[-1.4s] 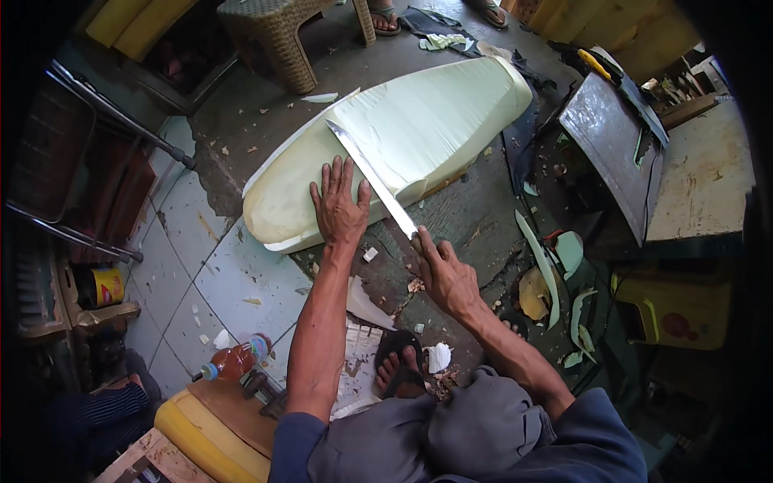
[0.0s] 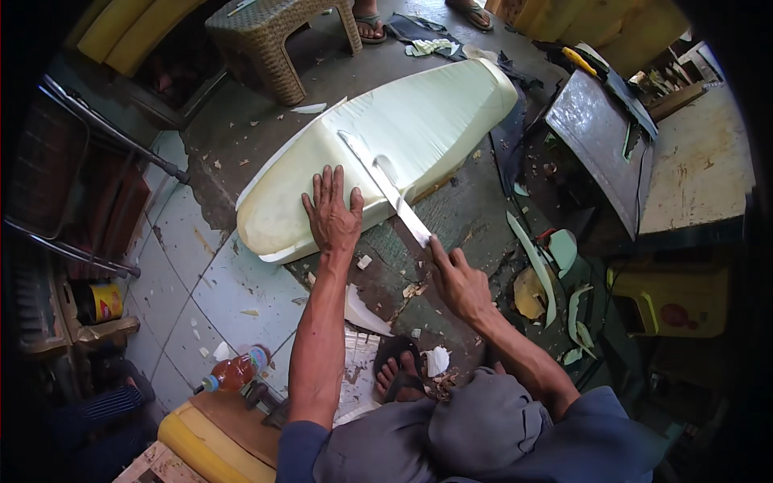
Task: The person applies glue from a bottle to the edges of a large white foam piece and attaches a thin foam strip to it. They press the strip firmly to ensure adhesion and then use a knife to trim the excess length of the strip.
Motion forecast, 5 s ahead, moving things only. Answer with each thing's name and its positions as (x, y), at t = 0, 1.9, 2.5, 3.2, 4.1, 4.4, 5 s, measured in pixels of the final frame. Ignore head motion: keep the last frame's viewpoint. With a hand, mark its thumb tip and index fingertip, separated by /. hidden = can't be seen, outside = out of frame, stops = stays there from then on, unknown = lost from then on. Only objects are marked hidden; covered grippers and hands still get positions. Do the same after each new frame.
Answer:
large white foam seat cushion: (377, 151) (377, 151) (373, 151) (373, 149) (389, 252) (378, 254) (373, 252)
long knife: (393, 196) (453, 208) (385, 211) (384, 126) (455, 196) (396, 209) (385, 211)
left hand: (355, 190)/(337, 167) (413, 243)/(405, 235) (332, 232)/(326, 217) (328, 218)/(316, 201) (306, 219)/(292, 208) (311, 218)/(289, 201) (312, 218)/(290, 202)
right hand: (433, 264)/(429, 230) (476, 282)/(474, 272) (417, 273)/(421, 282) (423, 174)/(429, 171) (499, 249)/(513, 241) (424, 241)/(432, 255) (405, 237)/(416, 250)

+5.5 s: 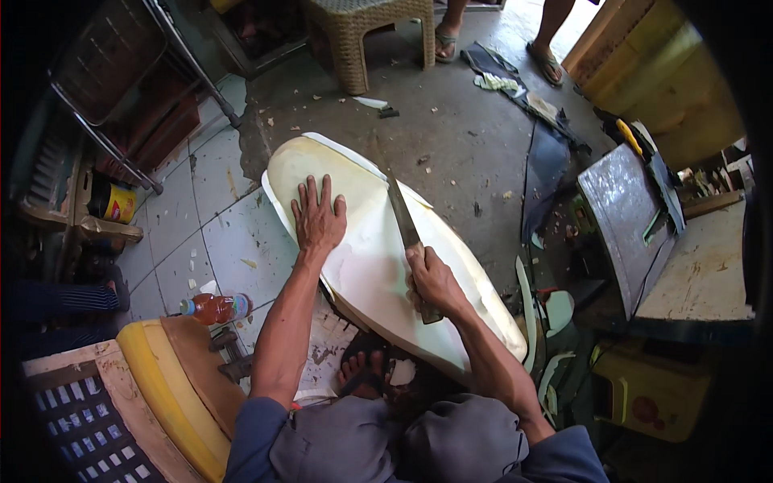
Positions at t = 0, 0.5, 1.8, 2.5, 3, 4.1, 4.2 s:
long knife: (403, 217) (400, 219) (380, 222) (370, 227) (368, 234) (357, 233) (356, 232)
left hand: (339, 199)/(324, 177) (340, 200)/(325, 176) (342, 197)/(320, 175) (333, 200)/(315, 175) (320, 193)/(303, 173) unknown
right hand: (408, 243)/(415, 258) (405, 242)/(412, 257) (392, 260)/(400, 275) (384, 263)/(392, 277) (383, 272)/(392, 283) (388, 282)/(401, 291) (385, 283)/(399, 292)

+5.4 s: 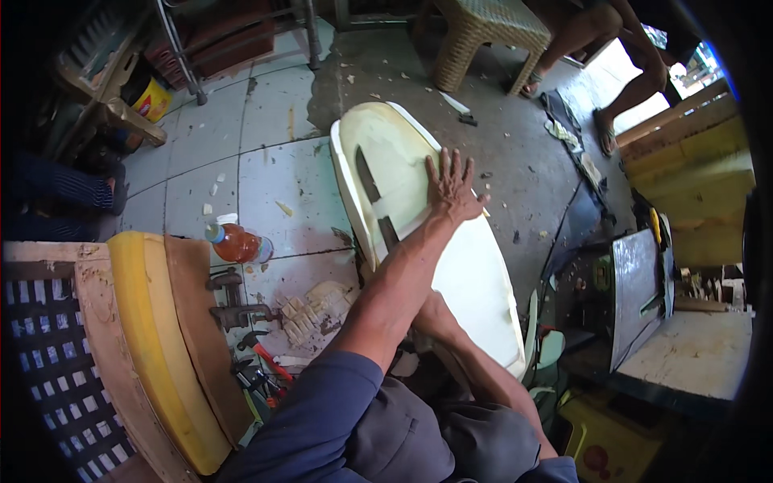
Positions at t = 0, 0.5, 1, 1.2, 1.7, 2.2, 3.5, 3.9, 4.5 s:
large white foam seat cushion: (429, 232) (431, 232) (433, 236) (433, 236) (433, 236) (490, 188) (463, 183) stops
long knife: (386, 229) (376, 233) (380, 297) (370, 302) (477, 244) (495, 194) (432, 256) (431, 264) (428, 218)
short wide foam offcut: hidden hidden (412, 192) (418, 186) (292, 180) (301, 195) hidden hidden hidden
left hand: (486, 196)/(469, 157) (486, 199)/(469, 159) (431, 180)/(443, 174) (410, 196)/(419, 174) (305, 168)/(290, 121) (371, 167)/(367, 175) (395, 230)/(395, 218) stops
right hand: (399, 298)/(408, 281) (388, 305)/(391, 286) (399, 340)/(411, 329) (407, 359)/(414, 350) (504, 299)/(510, 289) (489, 261)/(497, 252) (422, 328)/(427, 328) (422, 338)/(427, 336) (422, 288)/(424, 288)

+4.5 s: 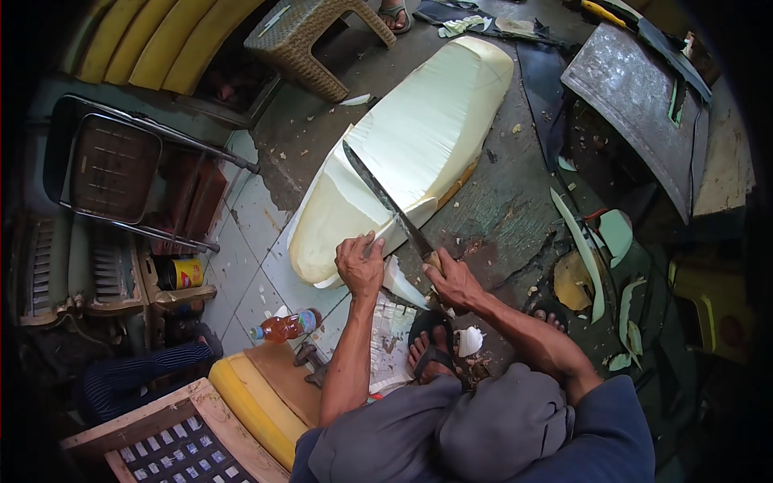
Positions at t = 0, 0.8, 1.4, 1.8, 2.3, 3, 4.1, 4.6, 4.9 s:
large white foam seat cushion: (399, 157) (398, 157) (397, 162) (397, 165) (401, 165) (395, 164) (387, 171) (392, 169) (409, 160)
long knife: (396, 211) (405, 238) (364, 228) (351, 238) (351, 251) (353, 261) (315, 278) (547, 246) (569, 245)
long thin foam strip: hidden hidden hidden hidden hidden hidden (353, 290) (327, 388) (327, 388)
left hand: (381, 244)/(371, 234) (379, 243)/(371, 238) (350, 272)/(337, 258) (341, 279)/(326, 268) (315, 280)/(304, 270) (412, 229)/(390, 197) (395, 224)/(384, 198) (339, 289)/(328, 280) (286, 225)/(291, 237)
right hand: (432, 271)/(442, 266) (435, 288)/(444, 283) (406, 278)/(414, 268) (399, 284)/(406, 274) (398, 294)/(405, 283) (407, 303)/(411, 290) (362, 313)/(354, 304) (567, 312)/(572, 297) (579, 327)/(590, 309)

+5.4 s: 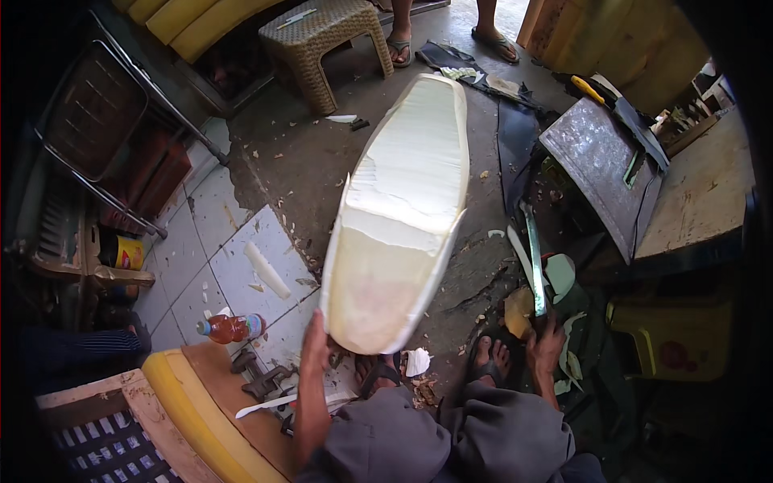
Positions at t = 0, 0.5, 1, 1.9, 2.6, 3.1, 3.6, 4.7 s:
large white foam seat cushion: (399, 205) (423, 217) (424, 207) (426, 214) (426, 212) (418, 222) stops
plastic bottle of amber glue: (231, 327) (231, 327) (231, 327) (231, 327) (231, 327) (231, 327) (257, 314) (298, 283)
left hand: (317, 308)/(335, 310) (381, 223)/(355, 207) (386, 231)/(364, 213) (378, 264)/(363, 247) (369, 240)/(358, 232) (289, 331)/(269, 339) (276, 302)/(258, 302) (318, 273)/(309, 270)
right hand: (534, 331)/(553, 311) (468, 222)/(488, 208) (470, 224)/(487, 210) (459, 243)/(485, 228) (485, 232)/(482, 231) (493, 258)/(488, 265) (360, 287)/(349, 267) (439, 271)/(431, 246)

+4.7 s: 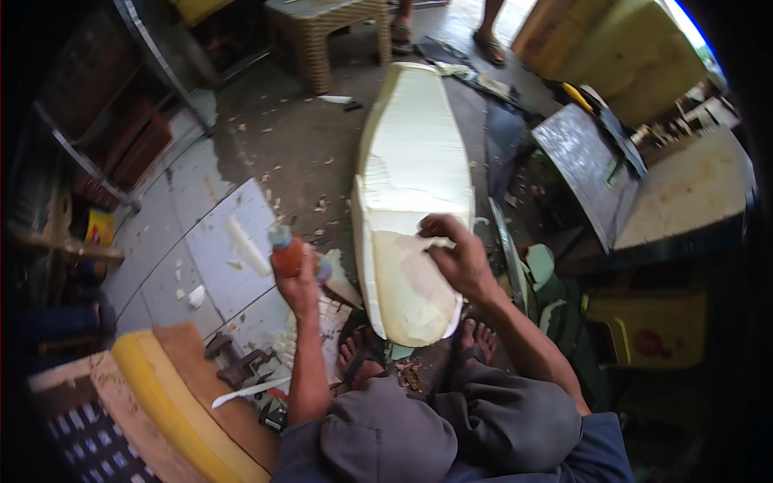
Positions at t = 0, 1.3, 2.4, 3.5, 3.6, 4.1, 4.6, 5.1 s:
plastic bottle of amber glue: (287, 256) (293, 251) (337, 262) (317, 278) (319, 276) (322, 272) stops
left hand: (306, 248)/(296, 246) (302, 245)/(288, 242) (339, 268)/(323, 261) (334, 276)/(310, 275) stops
right hand: (434, 248)/(428, 223) (472, 218)/(469, 208) (386, 270)/(375, 236) (466, 232)/(466, 219) (467, 233)/(464, 222) (470, 250)/(465, 234) (470, 215)/(466, 202) (477, 220)/(470, 210)

